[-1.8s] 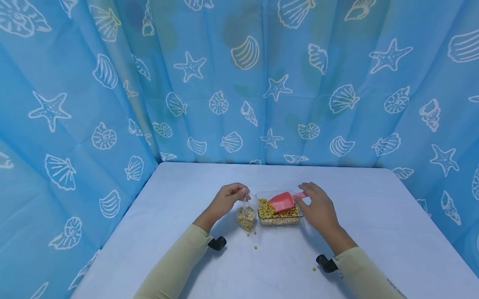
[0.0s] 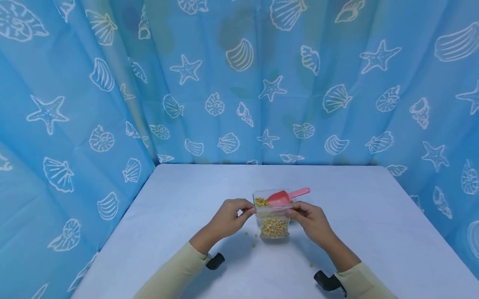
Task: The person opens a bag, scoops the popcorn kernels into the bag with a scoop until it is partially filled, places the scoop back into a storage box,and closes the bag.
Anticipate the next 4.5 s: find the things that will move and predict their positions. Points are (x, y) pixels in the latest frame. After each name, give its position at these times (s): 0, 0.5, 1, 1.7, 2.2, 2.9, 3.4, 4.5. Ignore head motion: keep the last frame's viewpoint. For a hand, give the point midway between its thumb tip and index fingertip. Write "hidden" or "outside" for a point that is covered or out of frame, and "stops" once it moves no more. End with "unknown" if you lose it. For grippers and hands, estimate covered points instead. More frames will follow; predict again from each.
left hand: (259, 208) (266, 208) (268, 208) (266, 209) (271, 211) (273, 210) (276, 209) (278, 209)

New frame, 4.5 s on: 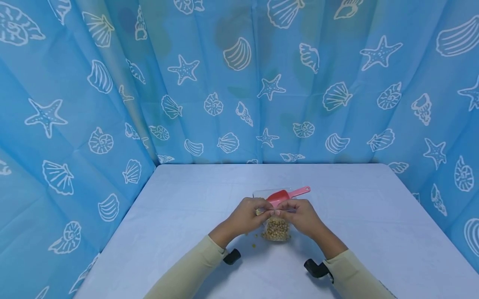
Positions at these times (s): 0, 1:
left hand: (277, 209) (266, 213)
right hand: (277, 209) (289, 210)

